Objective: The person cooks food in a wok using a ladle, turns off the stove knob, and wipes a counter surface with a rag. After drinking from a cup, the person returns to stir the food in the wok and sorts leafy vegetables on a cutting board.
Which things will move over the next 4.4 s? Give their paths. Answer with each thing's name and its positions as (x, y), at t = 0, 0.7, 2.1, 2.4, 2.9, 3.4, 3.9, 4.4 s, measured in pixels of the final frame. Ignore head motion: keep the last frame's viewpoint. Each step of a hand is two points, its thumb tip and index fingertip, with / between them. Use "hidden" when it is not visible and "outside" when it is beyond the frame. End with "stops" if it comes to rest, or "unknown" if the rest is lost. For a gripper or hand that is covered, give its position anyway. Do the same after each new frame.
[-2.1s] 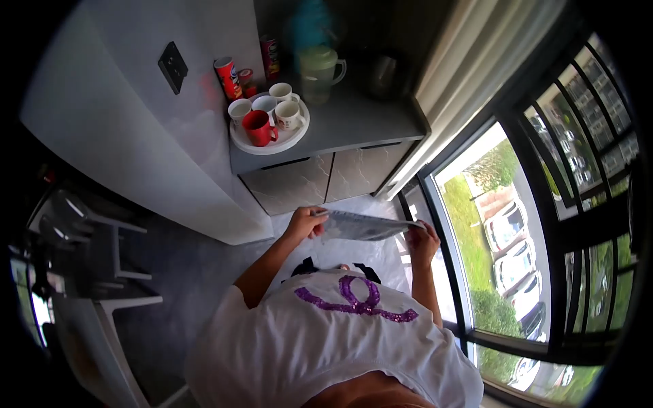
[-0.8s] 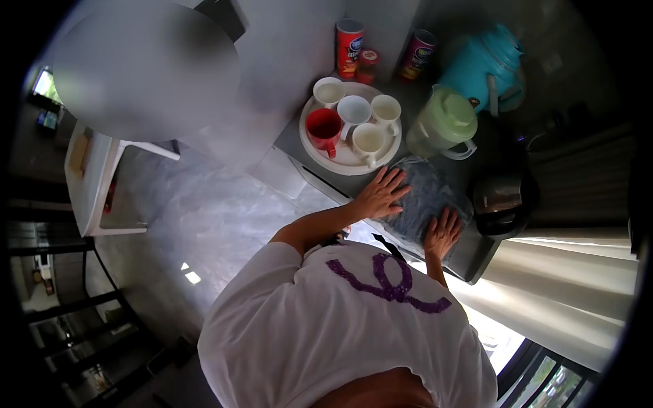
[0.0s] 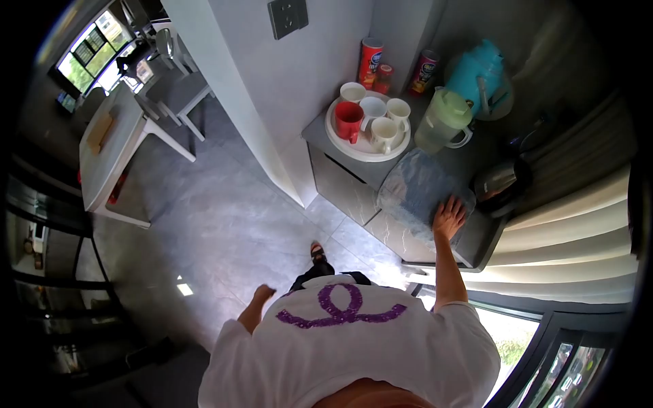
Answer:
grey-blue rag: (422, 191) (409, 176) stops
cream ceramic mug: (398, 111) (398, 113) (331, 97) (316, 99) (295, 74) (272, 60) (274, 78) (281, 69)
left hand: (277, 294)/(271, 292) (267, 240)/(270, 241) (288, 280)/(291, 280) stops
right hand: (443, 203)/(454, 195) (404, 133)/(410, 126) (370, 100)/(377, 72) (382, 105)/(373, 70) (357, 77)/(363, 49) (407, 3)/(374, 2) (417, 19)/(378, 8) (462, 27)/(409, 6)

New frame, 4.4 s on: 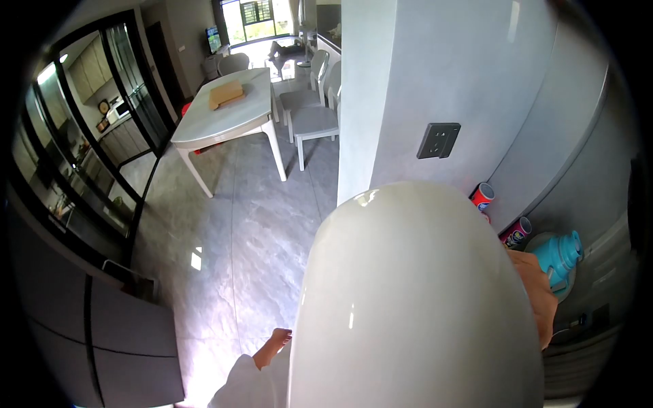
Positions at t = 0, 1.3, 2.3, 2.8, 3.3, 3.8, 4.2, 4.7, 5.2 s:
cream ceramic mug: (415, 298) (444, 305) hidden (539, 231) (490, 253) (470, 254) (470, 256) (448, 253) hidden
left hand: (291, 333)/(291, 335) (293, 328)/(294, 331) (302, 306)/(302, 308) (294, 322)/(293, 321) (289, 336)/(288, 334) (299, 351)/(298, 353) (291, 349)/(291, 352) (253, 324)/(256, 329) (251, 328)/(255, 332)
right hand: (498, 391)/(509, 331) (509, 407)/(529, 334) (520, 340)/(553, 311) (514, 259)/(526, 253) (479, 266)/(477, 269) (465, 264)/(464, 266) (464, 270)/(472, 273) (320, 250)/(320, 246) (296, 247)/(297, 250)

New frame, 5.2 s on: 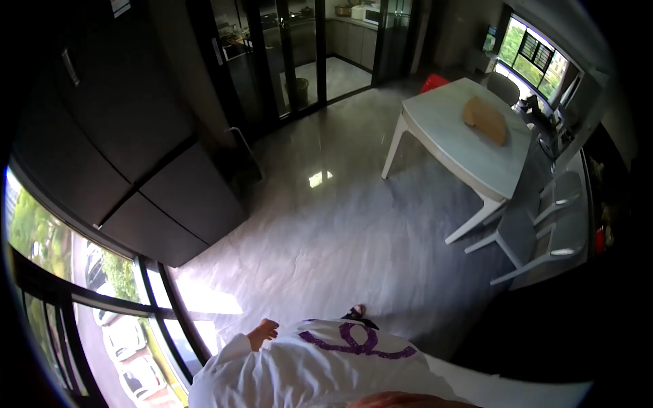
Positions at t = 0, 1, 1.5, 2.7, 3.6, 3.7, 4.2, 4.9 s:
left hand: (279, 326)/(278, 330) (303, 184)/(302, 188) (316, 160)/(316, 163) (334, 88)/(334, 89) (320, 70)/(320, 71) (317, 70)/(317, 71) (298, 73)/(300, 73) (260, 48)/(261, 50)
right hand: (385, 333)/(382, 335) (378, 186)/(379, 186) (375, 116)/(374, 118) (379, 71)/(379, 72) (344, 55)/(345, 57) (335, 53)/(337, 54) (299, 51)/(300, 51) (276, 20)/(274, 17)

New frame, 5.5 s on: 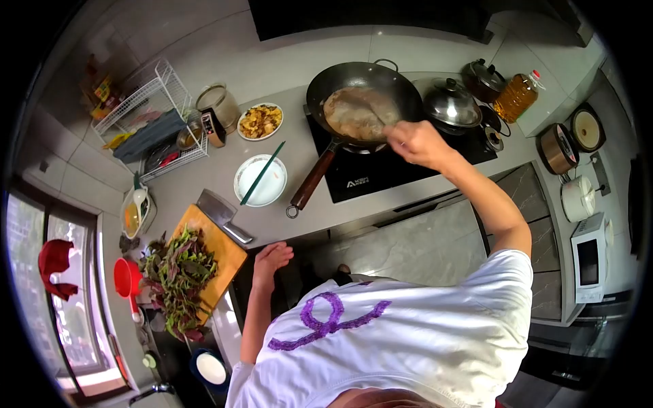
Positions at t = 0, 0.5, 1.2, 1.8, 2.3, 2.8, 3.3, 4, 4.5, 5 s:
metal ladle: (373, 112) (415, 92) (399, 99) (394, 92) (391, 84) (380, 101) (369, 102) (387, 94) (394, 84) (397, 82)
left hand: (279, 247)/(285, 245) (304, 192)/(307, 190) (310, 194)/(312, 193) stops
right hand: (395, 140)/(389, 130) (452, 88)/(446, 86) (449, 99)/(442, 100) (438, 82)/(431, 83) (428, 74)/(421, 74) (392, 131)/(387, 122) (376, 137)/(372, 127) (395, 111)/(391, 101) (419, 96)/(415, 91) (421, 91)/(417, 88)

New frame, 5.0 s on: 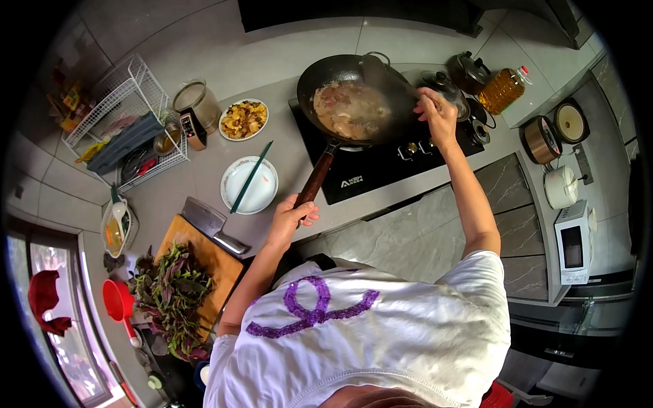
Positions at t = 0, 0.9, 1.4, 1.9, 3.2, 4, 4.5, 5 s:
metal ladle: (393, 82) (382, 88) (379, 86) (379, 89) (380, 98) (374, 94) (394, 92) (380, 88)
right hand: (423, 97)/(418, 92) (424, 91)/(417, 88) (421, 87)/(414, 85) (407, 99)/(403, 97) (443, 94)/(432, 91) (434, 91)/(426, 90) (429, 87)/(424, 87) (410, 81)/(402, 82)

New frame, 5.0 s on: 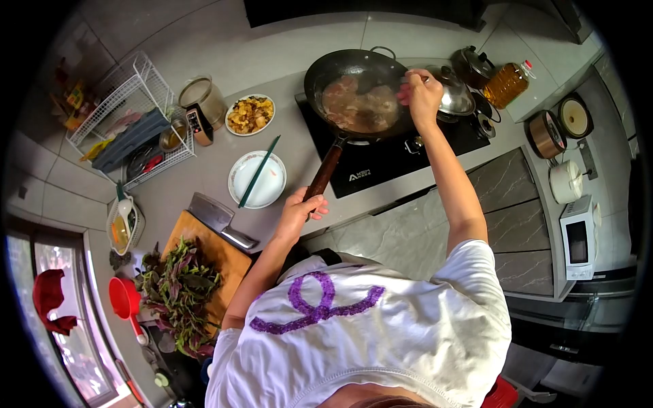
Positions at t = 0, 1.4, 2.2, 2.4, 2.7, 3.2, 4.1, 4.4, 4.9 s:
metal ladle: (386, 82) (406, 96) (406, 101) (401, 105) (405, 102) (404, 126) (402, 115) (401, 109) (399, 106)
right hand: (414, 75)/(407, 76) (432, 91)/(425, 92) (429, 99)/(422, 99) (411, 109)/(406, 108) (415, 105)/(410, 103) (438, 139)/(431, 135) (439, 119)/(431, 118) (450, 116)/(441, 112) (441, 126)/(433, 122)

